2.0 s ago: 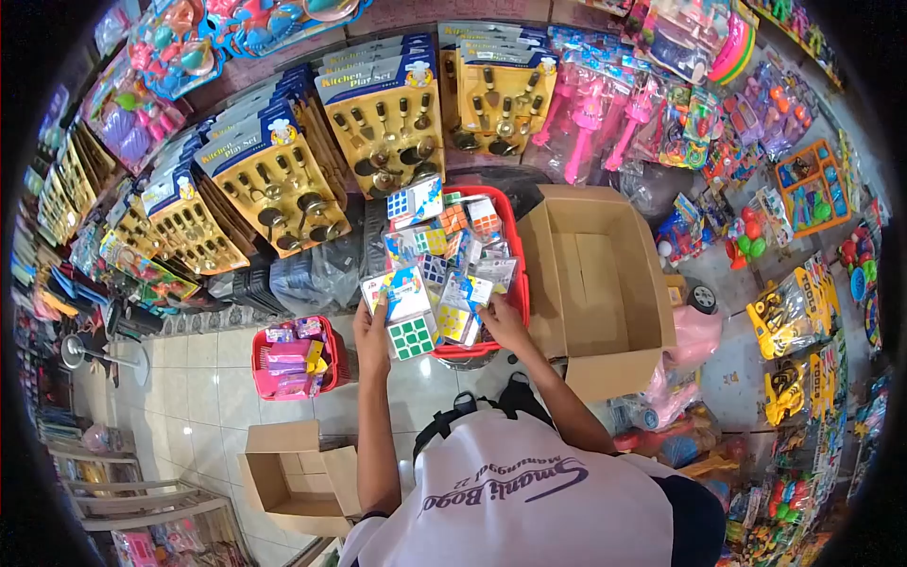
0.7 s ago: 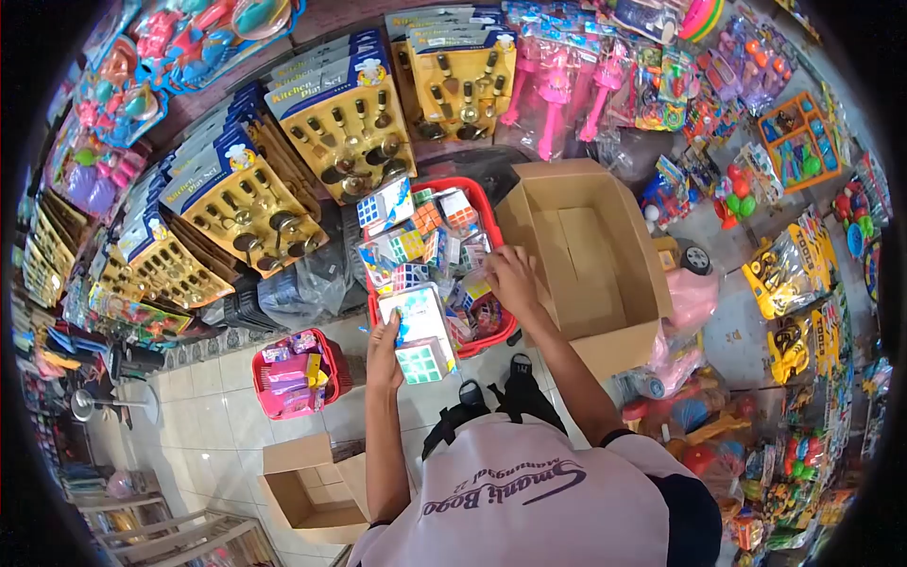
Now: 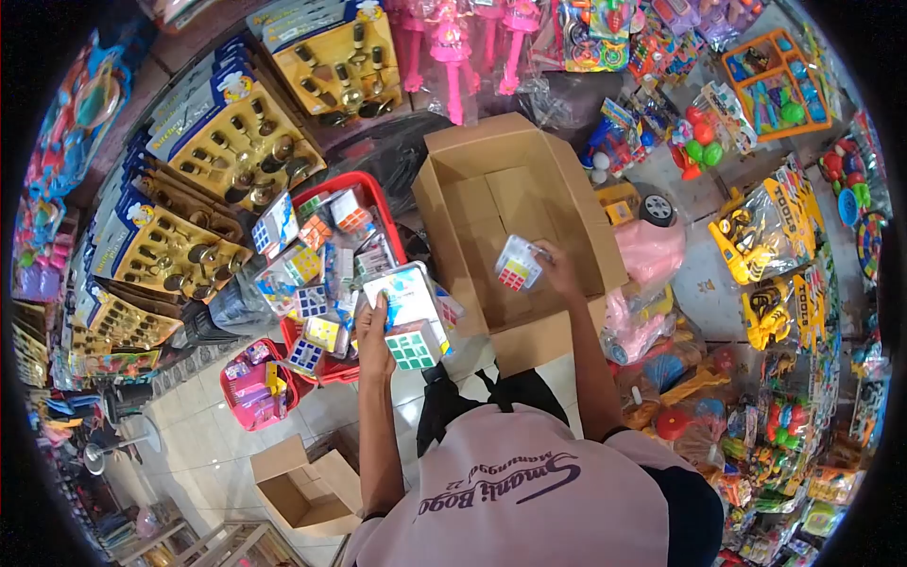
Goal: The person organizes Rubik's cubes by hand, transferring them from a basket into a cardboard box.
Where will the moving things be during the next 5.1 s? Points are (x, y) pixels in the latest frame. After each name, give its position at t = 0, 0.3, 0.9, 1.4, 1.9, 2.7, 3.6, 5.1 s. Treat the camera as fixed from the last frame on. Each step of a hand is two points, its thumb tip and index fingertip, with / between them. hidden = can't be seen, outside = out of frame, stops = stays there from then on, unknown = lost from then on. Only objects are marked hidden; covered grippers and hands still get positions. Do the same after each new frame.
large carded cube with green face: (407, 318) (450, 294) (481, 276) (506, 263) (479, 265) (512, 257) (556, 276) (557, 279)
blue-and-white packaged cube with yellow face: hidden hidden hidden (539, 263) (531, 272) (530, 288) stops
clear-packaged cube with red and yellow faces: (519, 265) (499, 294) (503, 290) (510, 290) (518, 291) (518, 291) (495, 287) (497, 299)
left hand: (378, 298)/(390, 292) (423, 276)/(433, 270) (462, 264)/(473, 259) (491, 245)/(503, 246) (459, 256)/(468, 251) (494, 249)/(500, 245) (524, 309)/(518, 283) (456, 436)/(452, 431)
right hand: (530, 254)/(529, 251) (497, 275)/(500, 274) (509, 272)/(508, 261) (549, 252)/(528, 258) (532, 289)/(538, 265) (535, 259)/(530, 239) (557, 292)/(554, 270) (526, 388)/(533, 382)

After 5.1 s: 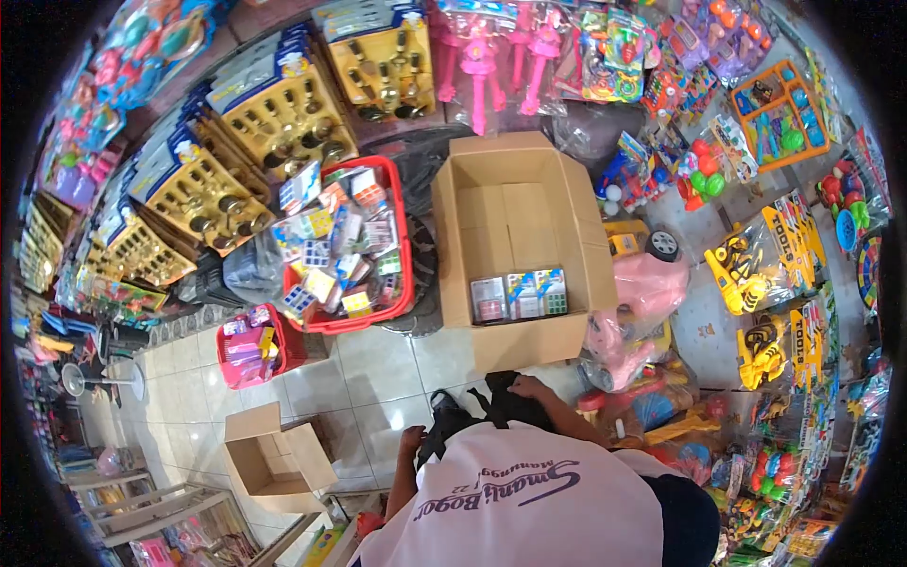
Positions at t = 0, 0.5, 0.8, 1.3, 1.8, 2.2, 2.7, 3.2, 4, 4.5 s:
wrapped white cube with blue, red and yellow faces: (317, 252) (317, 252) (317, 252) (317, 252) (308, 250) (272, 276) (271, 287) (392, 268) (465, 240) (493, 231)
wrapped black cube with blue face: (298, 299) (298, 299) (298, 299) (298, 299) (298, 299) (298, 299) (307, 295) (445, 274) (477, 264) hidden
left hand: (427, 430)/(425, 426) (347, 384)/(348, 378) (288, 317)/(281, 307) (308, 279)/(302, 247) (289, 283)/(280, 249) (267, 290)/(263, 267) (260, 288)/(261, 269) (388, 284)/(386, 256) (473, 250)/(458, 234) (494, 243)/(480, 225)
right hand: (504, 394)/(513, 390) (402, 371)/(406, 376) (349, 291)/(353, 282) (320, 262)/(312, 224) (303, 264)/(306, 231) (280, 286)/(288, 261) (291, 308)/(294, 280) (443, 272)/(452, 259) (482, 268)/(483, 255) (501, 220)/(496, 217)

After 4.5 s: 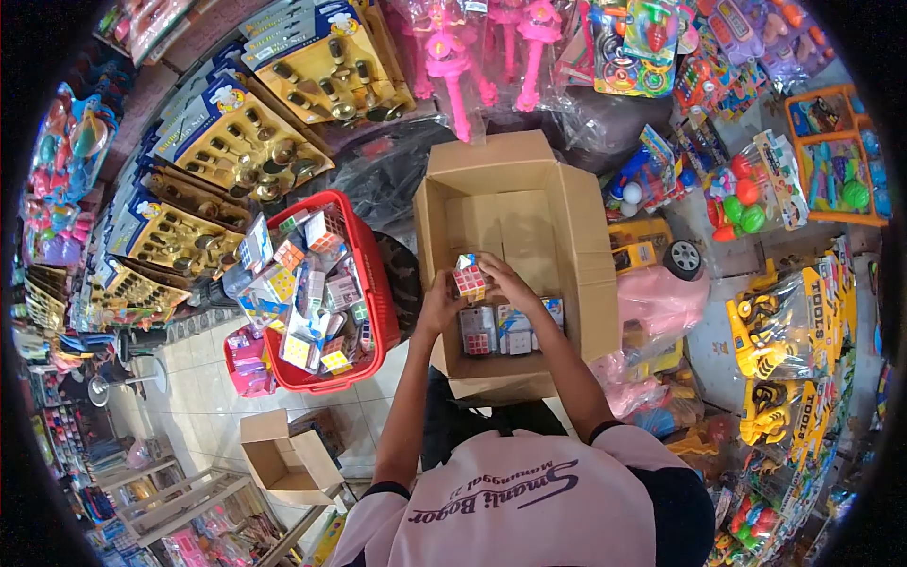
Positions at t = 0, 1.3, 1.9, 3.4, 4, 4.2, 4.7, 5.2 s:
wrapped white cube with green and orange faces: hidden hidden hidden (314, 281) (302, 288) (293, 287) (274, 297) (301, 327)
black cube with orange and green faces: (289, 255) (289, 255) (289, 255) (289, 255) (289, 255) (289, 255) (286, 252) (321, 336)
left hand: (470, 296)/(456, 272) (471, 302)/(473, 282) (443, 399)/(447, 394) (269, 347)/(270, 335) (271, 315)/(262, 279) (265, 306)/(253, 281) (249, 318)/(238, 297) (267, 356)/(271, 327)
right hand: (479, 270)/(476, 258) (468, 278)/(466, 259) (509, 392)/(507, 401) (297, 319)/(288, 279) (266, 302)/(272, 277) (264, 274)/(268, 260) (280, 271)/(274, 245) (312, 352)/(318, 312)

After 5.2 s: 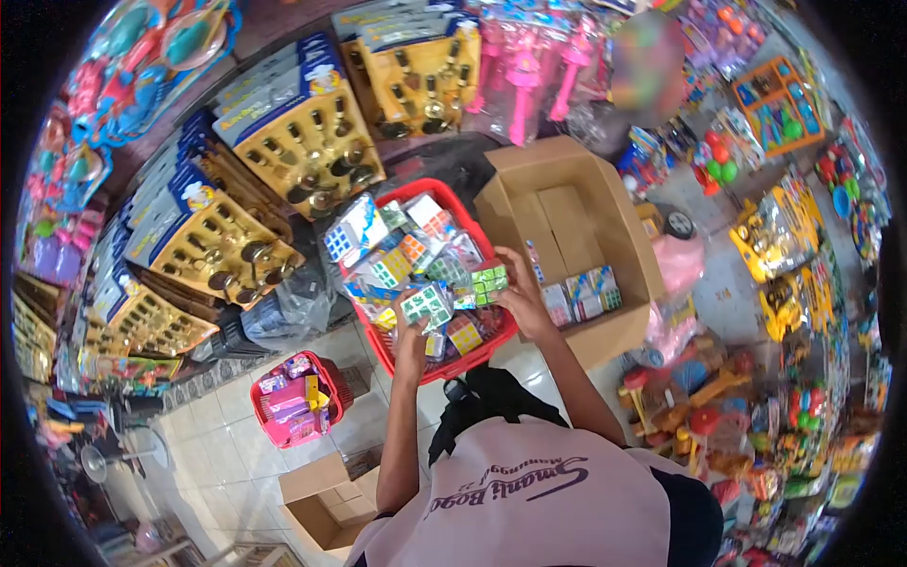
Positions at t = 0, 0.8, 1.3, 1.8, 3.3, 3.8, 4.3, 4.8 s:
wrapped white cube with green and orange faces: (424, 306) (555, 278) (543, 257) (520, 206) hidden hidden hidden (527, 241)
black cube with orange and green faces: (488, 285) (576, 290) (575, 241) (528, 222) (532, 206) (512, 228) (513, 226) (520, 221)
left hand: (424, 322)/(415, 295) (562, 282)/(546, 264) (547, 255)/(530, 247) (517, 207)/(519, 208) (539, 253)/(525, 239) (540, 251)/(525, 236) (529, 260)/(519, 244) (579, 261)/(574, 256)
right hand: (495, 294)/(496, 253) (584, 296)/(576, 270) (579, 250)/(580, 224) (532, 234)/(532, 209) (532, 215)/(537, 207) (516, 229)/(515, 218) (520, 230)/(515, 213) (567, 256)/(565, 253)

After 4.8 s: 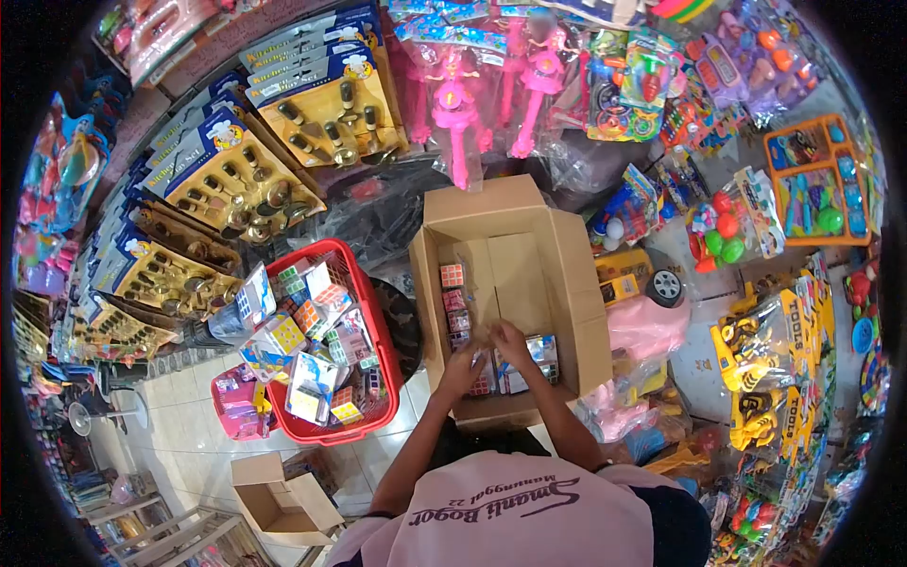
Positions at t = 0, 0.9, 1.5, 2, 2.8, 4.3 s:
wrapped white cube with orange face: (326, 286) (326, 286) (326, 286) (319, 278) (306, 343) (357, 432)
left hand: (486, 354)/(484, 345) (378, 465)/(379, 463) (291, 456)/(293, 449) (260, 350)/(258, 338) (307, 368)/(289, 325) (342, 468)/(357, 429)
right hand: (490, 332)/(490, 326) (450, 463)/(457, 456) (327, 469)/(324, 473) (310, 305)/(316, 279) (297, 333)/(307, 327) (373, 418)/(379, 403)

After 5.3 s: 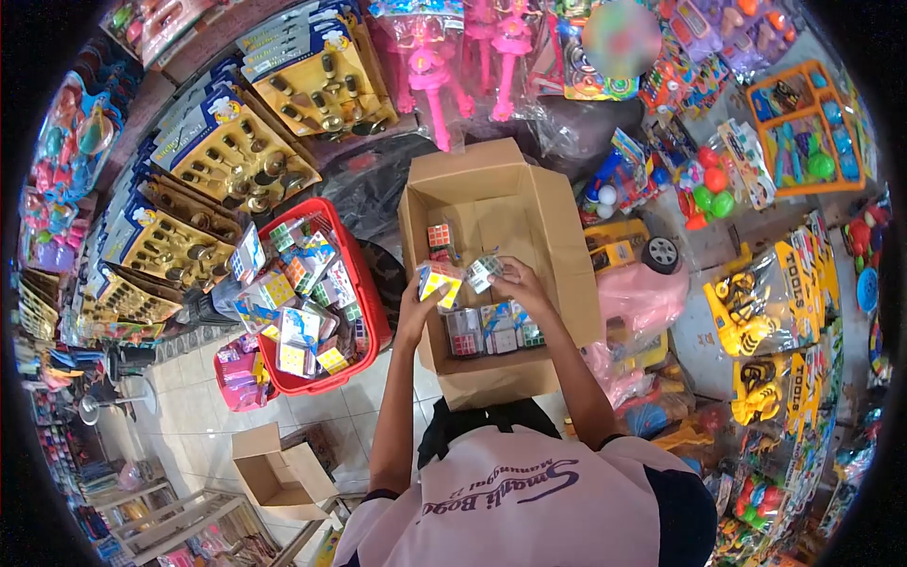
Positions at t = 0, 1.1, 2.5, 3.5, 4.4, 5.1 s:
wrapped white cube with orange face: (439, 286) (450, 212) (397, 198) (399, 208) (420, 207) (432, 225)
small wrapped Rubik's cube: (483, 274) hidden (436, 219) (432, 234) hidden (478, 274)
left hand: (446, 288)/(439, 270) (450, 218)/(444, 199) (410, 205)/(394, 184) (411, 217)/(398, 192) (420, 209)/(416, 191) (460, 292)/(447, 278)
right hand: (491, 280)/(493, 264) (451, 194)/(449, 186) (439, 229)/(446, 210) (435, 241)/(436, 223) (437, 214)/(439, 201) (480, 282)/(477, 260)

